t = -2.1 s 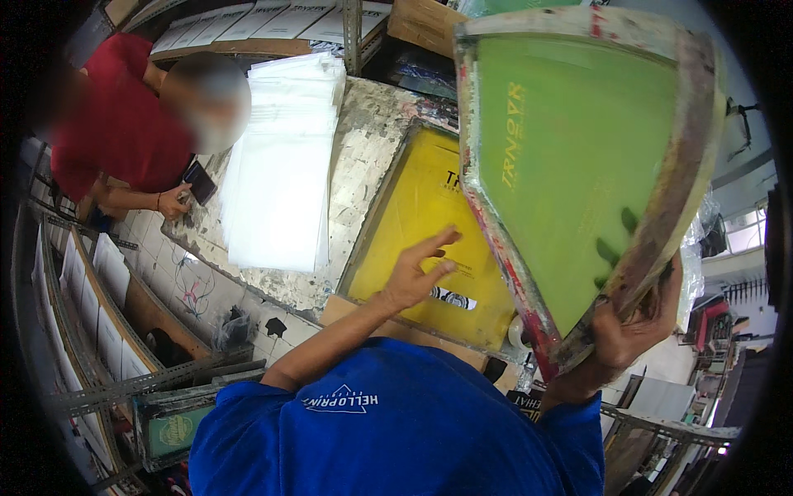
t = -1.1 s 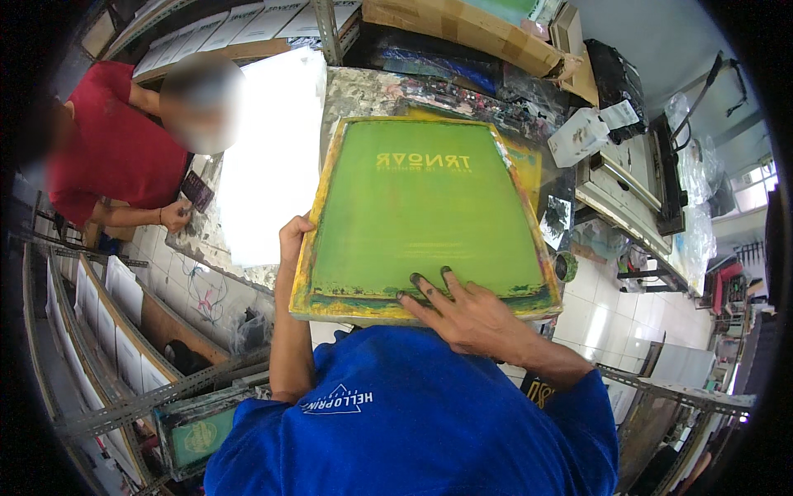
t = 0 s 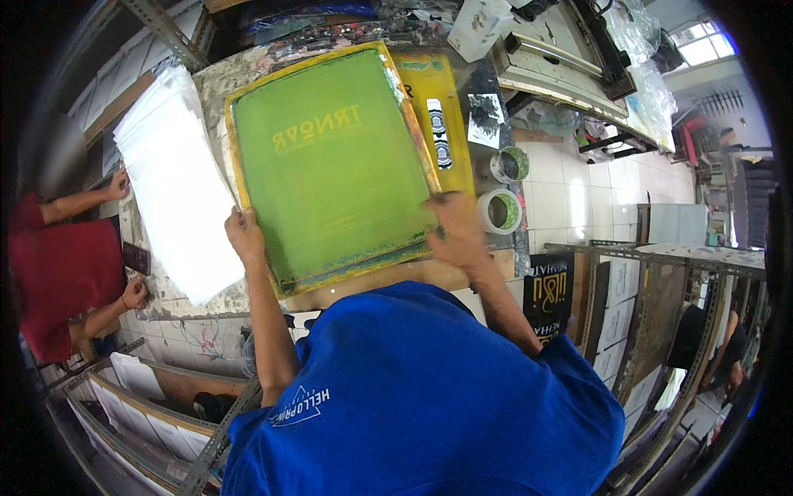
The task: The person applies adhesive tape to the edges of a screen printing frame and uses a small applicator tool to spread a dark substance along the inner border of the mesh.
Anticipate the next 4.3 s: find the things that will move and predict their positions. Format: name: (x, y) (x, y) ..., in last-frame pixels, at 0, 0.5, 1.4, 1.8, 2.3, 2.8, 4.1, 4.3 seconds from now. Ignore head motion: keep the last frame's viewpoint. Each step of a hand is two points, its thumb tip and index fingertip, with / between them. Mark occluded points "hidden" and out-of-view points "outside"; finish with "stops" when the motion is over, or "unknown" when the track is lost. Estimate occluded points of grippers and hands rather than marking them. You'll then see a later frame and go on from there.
roll of clear tape: (499, 211) (460, 201) (330, 203) (345, 204) (466, 162) (466, 162) (488, 163) (488, 177)
strip of clear tape: hidden hidden hidden (298, 216) (346, 201) (336, 208) (317, 477) (310, 470)
left hand: (248, 208)/(239, 206) (352, 196)/(347, 171) (291, 205)/(287, 206) (276, 218)/(271, 226) (260, 226)/(260, 233) (229, 241)/(230, 249) (100, 424)/(98, 413) (107, 428)/(104, 414)
right hand: (428, 234)/(429, 205) (469, 224)/(468, 206) (353, 229)/(342, 195) (365, 221)/(343, 185) (466, 168)/(460, 140) (457, 161)/(453, 147) (484, 185)/(505, 174) (478, 189)/(486, 181)

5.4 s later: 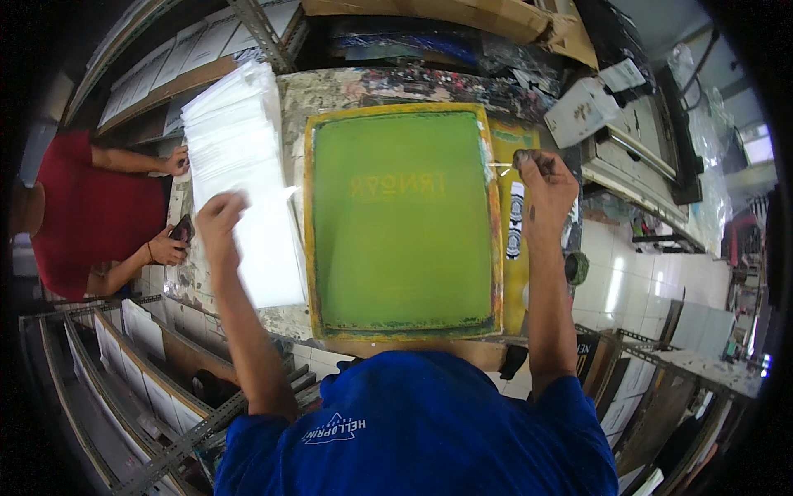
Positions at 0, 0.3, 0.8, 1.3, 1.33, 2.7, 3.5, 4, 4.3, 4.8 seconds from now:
roll of clear tape: hidden hidden hidden hidden hidden hidden (546, 293) (456, 292) (410, 291) (454, 288)
strip of clear tape: (390, 177) (397, 124) (396, 121) (388, 120) (390, 119) (399, 119) hidden hidden hidden hidden
left hand: (238, 196)/(240, 197) (304, 127)/(303, 137) (315, 122)/(306, 132) (331, 127)/(304, 108) (341, 128)/(319, 106) (337, 129)/(304, 122) (371, 259)/(351, 232) (433, 298)/(429, 283) (377, 272)/(377, 270) (330, 269)/(328, 275)
right hand: (520, 157)/(524, 154) (494, 115)/(496, 122) (482, 112)/(492, 117) (458, 113)/(480, 89) (441, 114)/(460, 88) (456, 125)/(490, 110) (540, 323)/(545, 304) (460, 320)/(457, 296) (423, 323)/(426, 286) (470, 301)/(469, 272)

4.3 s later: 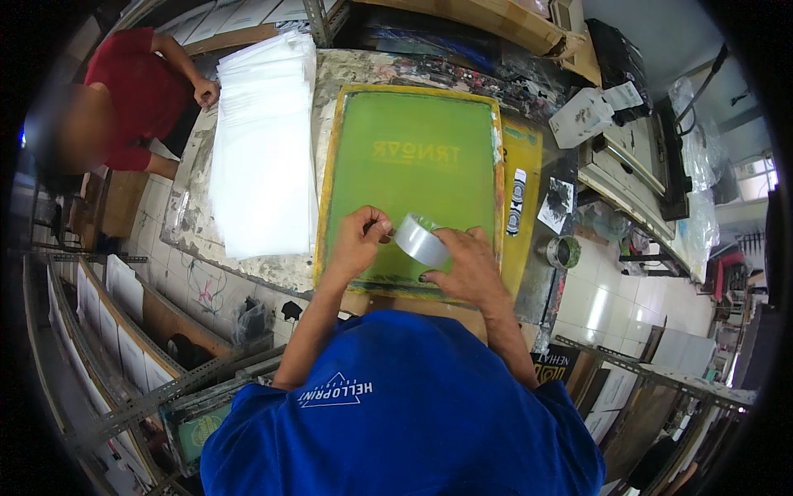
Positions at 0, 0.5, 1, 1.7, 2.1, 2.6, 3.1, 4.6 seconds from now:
roll of clear tape: (421, 239) (463, 242) (489, 242) (560, 357) (534, 337) (530, 267) stops
strip of clear tape: hidden (392, 229) (400, 236) (339, 439) (337, 446) (295, 443) (299, 439) (414, 137)
left hand: (389, 224)/(389, 223) (345, 215)/(341, 221) (330, 222)/(325, 227) (107, 376)/(103, 353) (111, 405)/(109, 387) (113, 363)/(117, 331) (110, 345)/(118, 311) (369, 141)/(350, 123)
right hand: (429, 272)/(437, 237) (474, 259)/(476, 230) (482, 247)/(486, 226) (536, 409)/(557, 424) (567, 370)/(583, 363) (516, 273)/(530, 264) (495, 345)/(556, 287) (458, 146)/(470, 131)

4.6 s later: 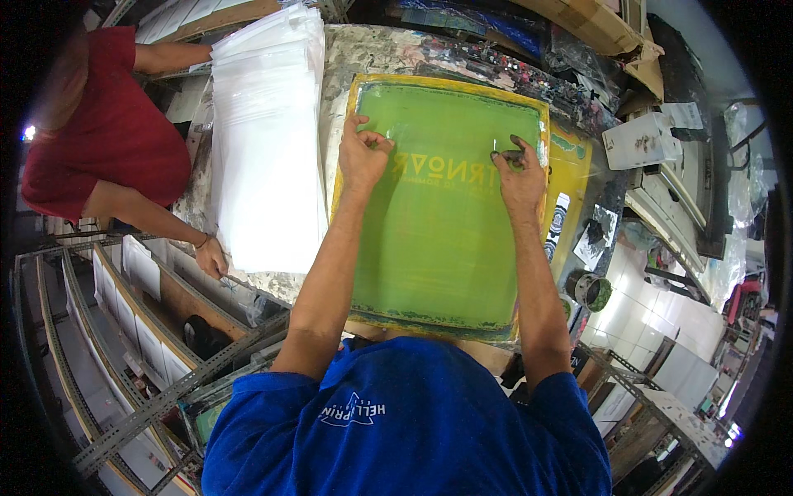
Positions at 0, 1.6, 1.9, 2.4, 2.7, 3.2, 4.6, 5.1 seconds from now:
small black cloth pad: (516, 368) (516, 368) (516, 368) (516, 368) (516, 368) (545, 278) (386, 131) (508, 145)
left hand: (389, 143)/(366, 121) (401, 142)/(362, 120) (387, 138)/(347, 120) (376, 136)/(341, 114) (359, 132)/(340, 113) (353, 223)/(329, 199) (364, 230)/(337, 202) (361, 228)/(330, 201)
right hand: (495, 156)/(511, 138) (491, 156)/(532, 138) (498, 153)/(536, 138) (562, 256)/(583, 243) (555, 362)/(581, 351) (545, 279)/(557, 266) (391, 144)/(390, 132) (509, 160)/(514, 145)

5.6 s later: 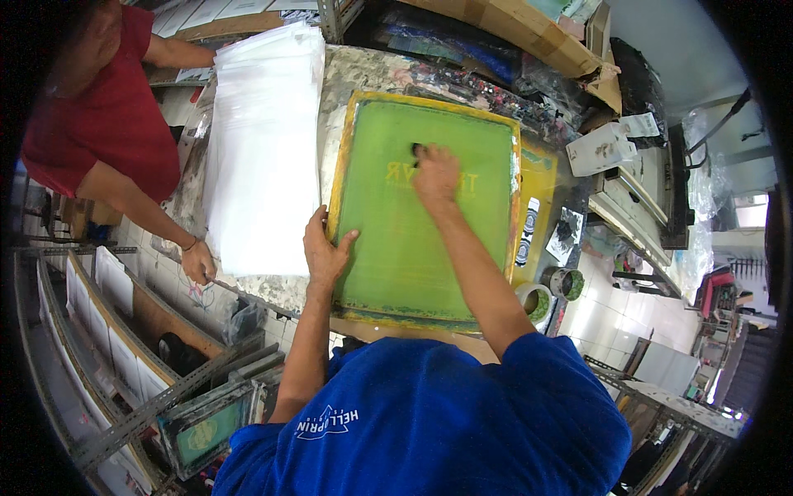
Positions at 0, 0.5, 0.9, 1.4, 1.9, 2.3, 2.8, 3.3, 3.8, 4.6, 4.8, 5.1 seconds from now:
small black cloth pad: (419, 154) (489, 168) (556, 294) (527, 343) (501, 384) (448, 352) hidden hidden hidden hidden hidden hidden
tattered black rag: hidden hidden hidden (440, 322) (440, 322) (440, 322) (439, 315) (427, 344) (447, 312) (441, 327) (433, 329) (423, 348)
left hand: (354, 232)/(323, 208) (363, 222)/(330, 199) (344, 213)/(316, 199) (342, 362)/(310, 355) (401, 421)/(386, 413) (399, 428)/(378, 417) (393, 434)/(373, 422) (394, 423)/(377, 417) (396, 433)/(377, 422) (393, 431)/(375, 421) (393, 428)/(375, 420) (391, 424)/(374, 418)
right hand: (422, 164)/(422, 152) (489, 177)/(490, 168) (551, 299)/(561, 285) (527, 347)/(535, 336) (508, 385)/(507, 374) (450, 353)/(452, 346) (441, 305)/(444, 306) (442, 340)/(441, 337) (457, 313)/(458, 310) (449, 324)/(450, 321) (445, 321)/(447, 317) (440, 345)/(441, 341)

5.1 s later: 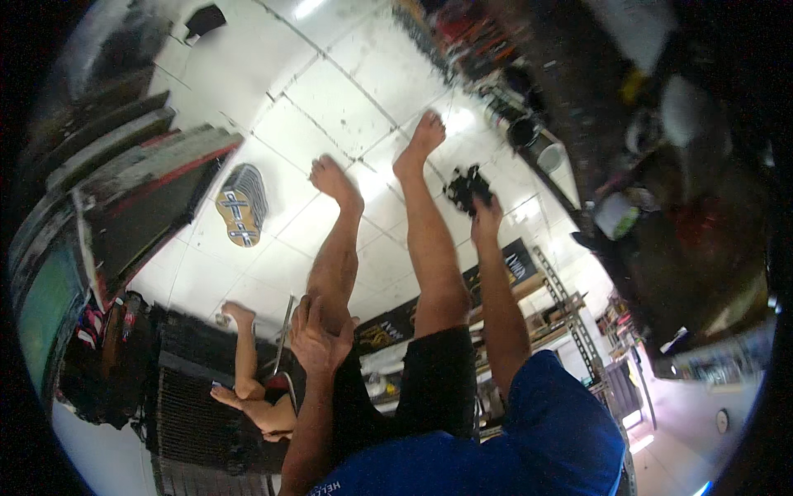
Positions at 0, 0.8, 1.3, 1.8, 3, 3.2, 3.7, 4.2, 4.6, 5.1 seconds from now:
tattered black rag: (467, 190) (718, 432) (725, 405) hidden hidden hidden hidden hidden hidden hidden
left hand: (349, 322)/(318, 299) (223, 261)/(210, 237) (258, 192)/(217, 150) unknown
right hand: (476, 193)/(478, 186) (707, 343)/(716, 333) (688, 301)/(707, 301) (693, 321)/(713, 306) (711, 278)/(701, 268) (719, 287)/(710, 275) (752, 353)/(753, 313) unknown

